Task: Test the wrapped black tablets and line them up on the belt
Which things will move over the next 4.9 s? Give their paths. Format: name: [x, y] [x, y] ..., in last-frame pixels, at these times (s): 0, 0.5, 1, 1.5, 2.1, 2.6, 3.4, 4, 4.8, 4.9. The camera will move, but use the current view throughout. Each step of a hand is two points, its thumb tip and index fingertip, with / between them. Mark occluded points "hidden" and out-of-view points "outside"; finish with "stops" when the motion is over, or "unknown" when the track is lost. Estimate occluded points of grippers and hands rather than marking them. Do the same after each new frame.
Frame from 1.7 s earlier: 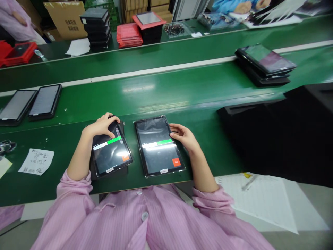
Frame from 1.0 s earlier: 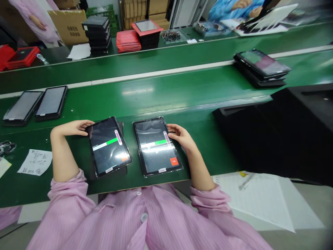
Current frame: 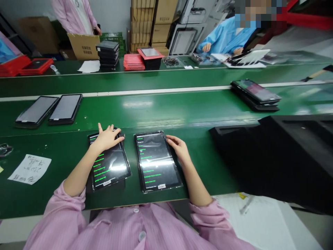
wrapped black tablet: [109, 161] [109, 158] [111, 157] [123, 154] [139, 148] [152, 143] hidden hidden hidden hidden
wrapped black tablet: [157, 160] [159, 163] [156, 163] [174, 168] [165, 149] [156, 130] [178, 103] stops
wrapped black tablet: [37, 110] [37, 110] [37, 110] [37, 110] [37, 110] [37, 110] [37, 110] [76, 102] [90, 124] [92, 127]
wrapped black tablet: [66, 108] [66, 108] [66, 108] [66, 108] [66, 108] [66, 108] [66, 108] [104, 103] [131, 121] [134, 126]
left hand: [123, 136]/[121, 132] [104, 132]/[96, 135] [96, 157]/[94, 151] [106, 156]/[103, 147] unknown
right hand: [168, 139]/[166, 136] [165, 141]/[164, 137] [165, 149]/[162, 149] [181, 148]/[178, 145] [170, 139]/[170, 135] [154, 156]/[156, 156] [112, 128]/[111, 128] [105, 114]/[107, 118] [135, 133]/[137, 134] [139, 138]/[141, 140]

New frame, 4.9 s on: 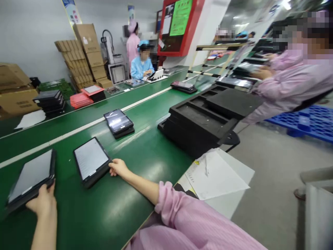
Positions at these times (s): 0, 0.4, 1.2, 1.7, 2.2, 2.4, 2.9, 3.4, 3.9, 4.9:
wrapped black tablet: [39, 186] [52, 193] [77, 208] [78, 207] [80, 208] [80, 208] [79, 208] [80, 207] [81, 209] [82, 211]
wrapped black tablet: [92, 158] [113, 170] [122, 177] [125, 177] [125, 177] [125, 177] [125, 177] [125, 177] [128, 176] [129, 176]
right hand: [108, 165]/[110, 166] [136, 185]/[139, 187] [127, 191]/[123, 192] [135, 184]/[129, 180] [130, 189]/[123, 183] [133, 186]/[125, 174] [129, 187]/[123, 177] [129, 173]/[123, 160] [121, 154]/[121, 158] [126, 148]/[124, 153]

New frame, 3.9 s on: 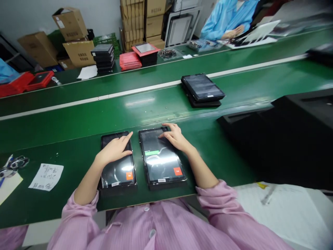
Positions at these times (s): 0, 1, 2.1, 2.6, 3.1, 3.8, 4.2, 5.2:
left hand: [132, 149]/[133, 132] [121, 138]/[122, 138] [133, 129]/[132, 135] [137, 136]/[140, 135] [125, 135]/[129, 125] [121, 147]/[127, 128] [123, 136]/[127, 125] [122, 152]/[131, 142]
right hand: [163, 133]/[158, 136] [169, 128]/[163, 132] [169, 124]/[166, 129] [177, 120]/[167, 124] [169, 126]/[161, 130] [160, 144]/[161, 123] [171, 131]/[172, 120] [171, 144]/[171, 140]

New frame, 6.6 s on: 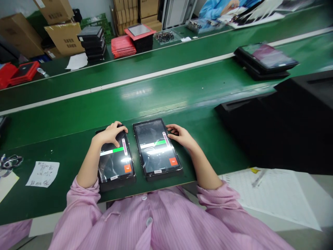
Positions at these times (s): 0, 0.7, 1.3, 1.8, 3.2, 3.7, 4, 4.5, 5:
left hand: [117, 146]/[126, 133] [117, 146]/[126, 133] [117, 146]/[126, 133] [117, 146]/[127, 133] [112, 138]/[110, 121] [99, 161]/[93, 144] [101, 170]/[92, 153] [128, 136]/[127, 130] [128, 132]/[128, 132]
right hand: [168, 135]/[165, 127] [168, 136]/[165, 127] [168, 136]/[165, 127] [168, 136]/[165, 127] [167, 134]/[166, 127] [163, 151]/[159, 142] [153, 177]/[149, 164] [165, 123]/[162, 121] [166, 126]/[164, 121]

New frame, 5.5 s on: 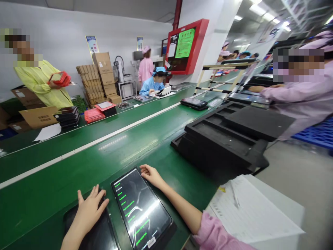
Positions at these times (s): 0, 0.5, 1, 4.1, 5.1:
wrapped black tablet: [91, 231] [91, 224] [91, 215] hidden hidden
wrapped black tablet: [142, 208] [140, 207] [139, 210] hidden [119, 145]
left hand: [107, 198]/[106, 194] [106, 199]/[105, 188] [110, 202]/[108, 186] [113, 183]/[115, 175] outside/[15, 225]

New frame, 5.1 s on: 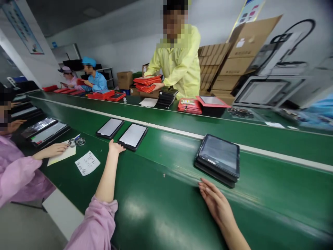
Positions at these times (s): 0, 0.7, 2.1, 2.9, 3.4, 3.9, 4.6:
wrapped black tablet: [133, 135] [140, 133] [145, 135] [154, 140] [177, 165] [193, 228] [184, 230]
wrapped black tablet: [110, 128] [110, 128] [110, 128] [123, 135] [141, 167] [157, 208] [151, 204]
left hand: [114, 139]/[119, 140] [120, 135]/[125, 135] [116, 138]/[123, 138] [134, 141]/[142, 141] [161, 183]/[161, 184] outside [121, 225]/[120, 193]

